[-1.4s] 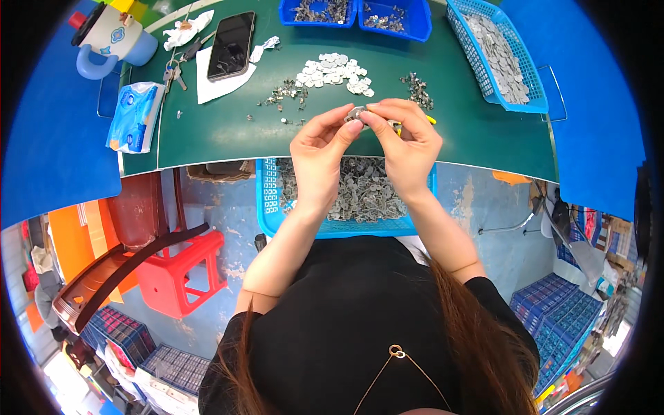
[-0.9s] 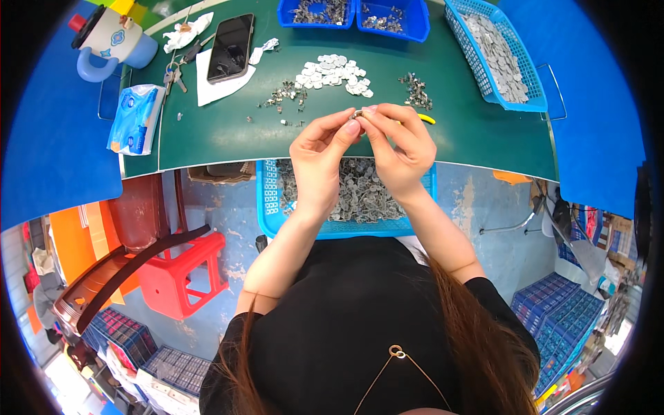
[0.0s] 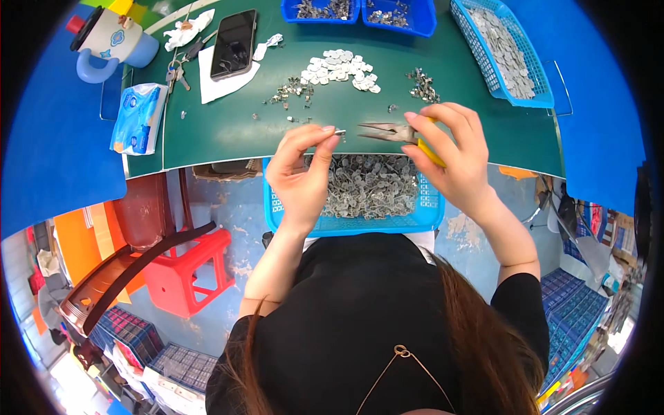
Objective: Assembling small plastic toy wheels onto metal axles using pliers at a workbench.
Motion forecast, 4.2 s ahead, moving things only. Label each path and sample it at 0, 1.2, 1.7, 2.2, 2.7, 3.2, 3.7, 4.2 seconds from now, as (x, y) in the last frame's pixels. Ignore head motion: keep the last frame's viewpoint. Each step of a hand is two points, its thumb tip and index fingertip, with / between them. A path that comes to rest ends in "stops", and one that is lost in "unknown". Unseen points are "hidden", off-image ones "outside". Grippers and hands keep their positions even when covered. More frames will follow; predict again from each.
yellow-handled needle-nose pliers: (414, 135) (422, 148) (409, 160) (414, 168) (431, 127) (427, 126) (435, 129) (435, 129)
small white disc piece: (338, 132) (354, 154) (357, 158) (360, 166) hidden hidden hidden hidden
left hand: (333, 140)/(326, 131) (353, 168)/(341, 161) (356, 167)/(348, 160) (358, 170)/(354, 166) (367, 102)/(362, 91) (365, 90)/(362, 88) (366, 76)/(364, 71) (256, 125)/(251, 113)
right hand: (412, 146)/(414, 117) (432, 157)/(430, 131) (423, 163)/(417, 142) (425, 174)/(423, 149) (433, 138)/(431, 116) (413, 123)/(412, 110) (383, 117)/(381, 106) (310, 122)/(308, 114)

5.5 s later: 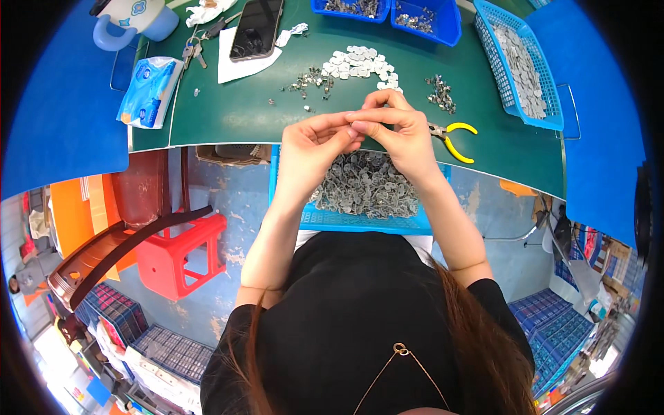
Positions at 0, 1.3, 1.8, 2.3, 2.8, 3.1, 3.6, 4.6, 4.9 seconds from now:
yellow-handled needle-nose pliers: (446, 134) (446, 134) (446, 134) (446, 134) (446, 134) (446, 134) (446, 134) (452, 154) (436, 157)
small white disc piece: hidden (360, 116) (366, 113) (377, 117) (377, 116) (369, 114) (369, 123) (372, 136) (379, 144)
small metal clip: hidden (410, 110) (398, 112) (379, 120) (379, 118) (374, 118) (373, 127) hidden hidden
left hand: (353, 128)/(355, 115) (352, 121)/(355, 111) (364, 125)/(360, 108) (373, 132)/(369, 113) (371, 130)/(370, 115) (362, 124)/(359, 113) (363, 131)/(360, 120) (364, 143)/(363, 139) (371, 150)/(369, 146)
right hand: (358, 128)/(350, 116) (415, 112)/(413, 95) (405, 116)/(400, 105) (388, 125)/(387, 114) (387, 127)/(386, 117) (431, 147)/(409, 126) (580, 303)/(532, 244) (456, 162)/(460, 131) (455, 165)/(447, 138)

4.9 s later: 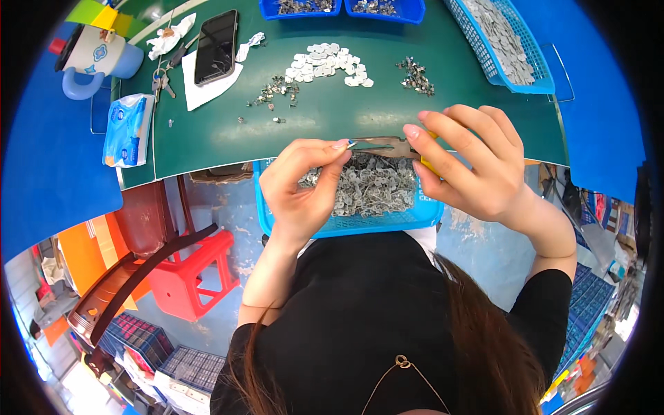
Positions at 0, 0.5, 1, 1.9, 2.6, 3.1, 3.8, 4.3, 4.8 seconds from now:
yellow-handled needle-nose pliers: (414, 148) (411, 154) (419, 141) (400, 154) (411, 119) stops
left hand: (343, 153)/(339, 151) (345, 157)/(345, 154) (341, 162)/(331, 148) (340, 160)/(336, 153) (379, 181)/(375, 169) (388, 170)/(386, 159) (366, 154)/(363, 146) (357, 82)/(356, 78) (222, 135)/(218, 123)
right hand: (436, 154)/(418, 128) (435, 153)/(416, 134) (439, 157)/(419, 121) (423, 160)/(408, 130) (417, 130)/(416, 105) (623, 202)/(615, 243) (626, 250)/(611, 282) (584, 119)/(522, 102) (283, 129)/(278, 115)

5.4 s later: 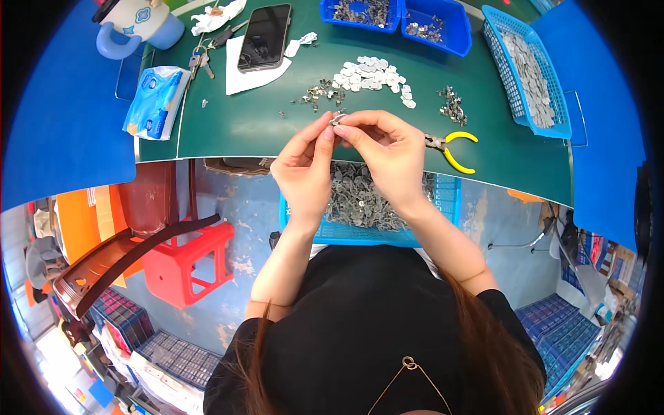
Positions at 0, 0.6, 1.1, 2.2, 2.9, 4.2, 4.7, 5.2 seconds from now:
yellow-handled needle-nose pliers: (444, 145) (444, 145) (444, 145) (444, 145) (442, 144) (450, 168) (454, 167) (457, 175)
small white disc piece: (337, 119) (365, 123) (378, 129) (401, 126) (387, 130) (392, 160) (397, 163) (390, 161)
left hand: (327, 131)/(324, 114) (354, 134)/(348, 118) (368, 133)/(365, 119) (395, 138)/(386, 124) (380, 136)/(374, 128) (386, 162)/(376, 163) (389, 165)/(382, 168) (383, 164)/(379, 156)
right hand: (345, 127)/(342, 116) (381, 135)/(368, 123) (444, 91)/(443, 87) (422, 138)/(423, 131) (445, 151)/(456, 132) (452, 177)/(462, 148) (456, 179)/(467, 150) (458, 182)/(472, 156)

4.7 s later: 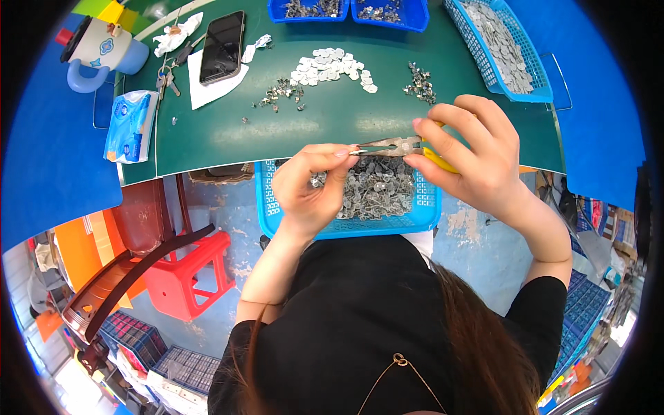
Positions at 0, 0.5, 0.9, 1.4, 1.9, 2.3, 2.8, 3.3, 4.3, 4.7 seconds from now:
yellow-handled needle-nose pliers: (417, 146) (420, 154) (414, 155) (417, 158) (421, 158) (425, 155) (424, 159) (420, 161) (415, 169) (419, 169)
left hand: (350, 155)/(341, 158) (343, 154)/(335, 147) (342, 157)/(334, 153) (346, 159)/(341, 156) (352, 161)/(351, 158) (349, 166)/(336, 152) (359, 171)/(344, 159) (357, 170)/(344, 161) (354, 166)/(351, 160) (352, 168)/(354, 163)
right hand: (423, 159)/(426, 126) (424, 162)/(431, 131) (419, 163)/(424, 133) (423, 166)/(429, 136) (425, 170)/(432, 140) (427, 171)/(434, 140) (433, 169)/(431, 136) (434, 166)/(426, 136) (431, 167)/(440, 155) (431, 167)/(431, 152)

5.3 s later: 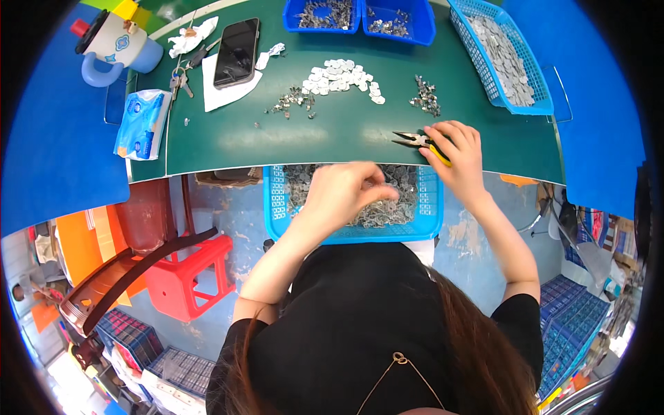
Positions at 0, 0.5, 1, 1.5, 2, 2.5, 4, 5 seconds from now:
yellow-handled needle-nose pliers: (428, 143) (420, 131) stops
small white disc piece: hidden (363, 131) (300, 158) (335, 124) (354, 116) (359, 125) (355, 132) (358, 139)
left hand: (386, 190)/(377, 179) (364, 151)/(363, 134) (298, 162)/(293, 155) (327, 134)/(323, 116) (346, 140)/(344, 115) (353, 141)/(347, 123) (352, 147)/(346, 130) (350, 151)/(347, 141)
right hand: (428, 150)/(430, 130) (417, 139)/(417, 120) (316, 123)/(312, 114) (341, 139)/(338, 128) (356, 133)/(355, 122) (376, 147)/(358, 129) (366, 130)/(358, 117) (371, 143)/(371, 131)

